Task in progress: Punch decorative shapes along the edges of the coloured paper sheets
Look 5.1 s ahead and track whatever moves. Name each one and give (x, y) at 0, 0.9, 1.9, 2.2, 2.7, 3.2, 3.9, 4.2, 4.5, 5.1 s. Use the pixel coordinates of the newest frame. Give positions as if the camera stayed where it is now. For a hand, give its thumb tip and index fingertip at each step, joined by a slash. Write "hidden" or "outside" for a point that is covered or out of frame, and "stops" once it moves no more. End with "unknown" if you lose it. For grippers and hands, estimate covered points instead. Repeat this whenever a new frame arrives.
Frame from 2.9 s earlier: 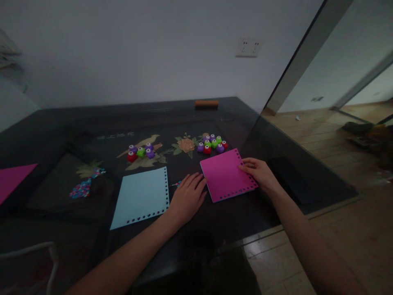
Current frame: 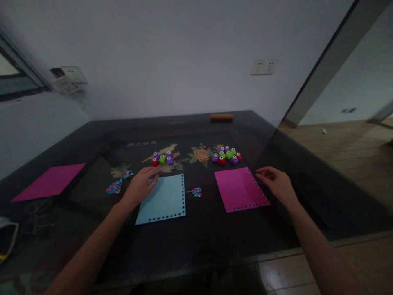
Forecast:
light blue punched paper sheet: (163, 197) (163, 197) (162, 195) (159, 190) (156, 183) (170, 161) (192, 169) (199, 164) (201, 162) (204, 159)
left hand: (159, 175)/(164, 172) (159, 192)/(158, 176) (153, 183)/(153, 177) (149, 175)/(146, 176) (141, 169)/(142, 169) (153, 176)/(153, 186) (171, 187)/(171, 195) (168, 182)/(171, 187) (162, 176)/(165, 178) (172, 161)/(169, 157)
right hand: (257, 174)/(257, 173) (178, 186)/(177, 175) (178, 184)/(178, 178) (175, 179)/(178, 179) (171, 183)/(171, 184) (184, 164)/(183, 163) (198, 187)/(198, 182) (203, 182)/(203, 179) (204, 180)/(205, 181) (207, 176)/(207, 175)

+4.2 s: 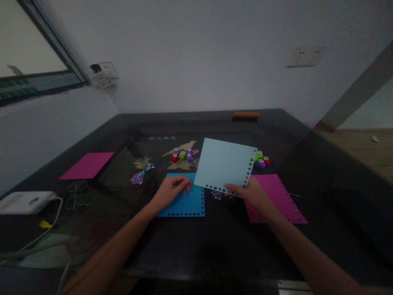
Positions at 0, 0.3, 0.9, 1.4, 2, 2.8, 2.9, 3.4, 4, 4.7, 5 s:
light blue punched paper sheet: (224, 166) (226, 164) (228, 161) (231, 159) (236, 157) (239, 153) (239, 153) (241, 152) (241, 151) (236, 154) (234, 157)
small purple craft punch: (190, 157) (190, 157) (190, 157) (193, 160) (208, 176) stops
left hand: (190, 180)/(191, 186) (184, 174)/(185, 175) (193, 158)/(189, 155) (196, 163)/(193, 157) (213, 181)/(210, 175) (213, 179)/(212, 175) (213, 179)/(211, 174) (213, 180)/(211, 173) (212, 178)/(210, 174) stops
right hand: (227, 185)/(227, 182) (228, 184)/(228, 184) (232, 180)/(230, 178) (233, 178)/(233, 180) (236, 177)/(234, 174) (236, 176)/(235, 172) (236, 175)/(236, 173) (235, 174)/(236, 174) (235, 175)/(236, 176) (233, 177)/(233, 180) (231, 178)/(230, 174)

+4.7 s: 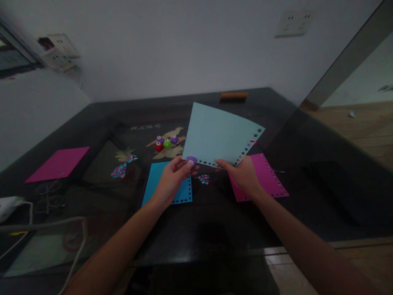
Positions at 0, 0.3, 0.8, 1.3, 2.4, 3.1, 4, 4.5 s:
right hand: (217, 160)/(218, 163) (215, 161)/(215, 157) (215, 163)/(213, 155) (215, 164)/(212, 156) stops

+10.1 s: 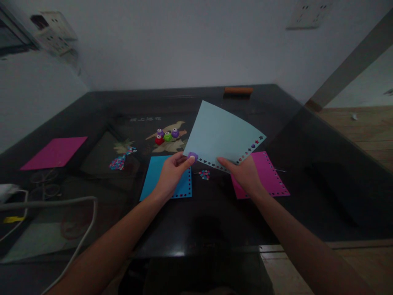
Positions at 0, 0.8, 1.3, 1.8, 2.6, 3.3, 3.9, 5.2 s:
light blue punched paper sheet: (223, 136) (232, 129) (230, 129) (230, 128) (230, 128) (234, 127) (264, 127) (297, 144)
small purple craft punch: (193, 157) (202, 173) (201, 177) (199, 175) (215, 194) (201, 169) (197, 163) (218, 128)
left hand: (195, 158)/(195, 156) (204, 177)/(207, 169) (197, 182)/(210, 173) (194, 181)/(210, 168) (216, 201)/(222, 193) (201, 164)/(205, 160) (203, 169)/(203, 157) (222, 130)/(220, 127)
right hand: (219, 157)/(220, 148) (226, 152)/(228, 144) (226, 152)/(229, 143) (227, 152)/(228, 143) (227, 152)/(231, 145) (231, 148)/(231, 142) (265, 143)/(265, 137) (306, 151)/(300, 150)

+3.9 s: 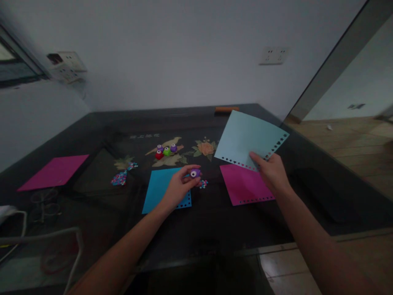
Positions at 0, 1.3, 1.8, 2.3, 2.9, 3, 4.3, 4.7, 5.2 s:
light blue punched paper sheet: (249, 141) (276, 153) (279, 153) (278, 153) (266, 158) (260, 161) (249, 168) (252, 171) (250, 179)
small purple craft punch: (195, 174) (211, 142) hidden hidden (222, 148) stops
left hand: (201, 178)/(200, 168) (215, 144)/(214, 141) unknown
right hand: (250, 153)/(250, 149) (283, 159)/(280, 159) (286, 159)/(282, 158) (285, 159)/(281, 158) (274, 162)/(271, 163) (269, 164)/(266, 165) (265, 168)/(263, 166) (268, 167)/(267, 164) (264, 175)/(263, 162)

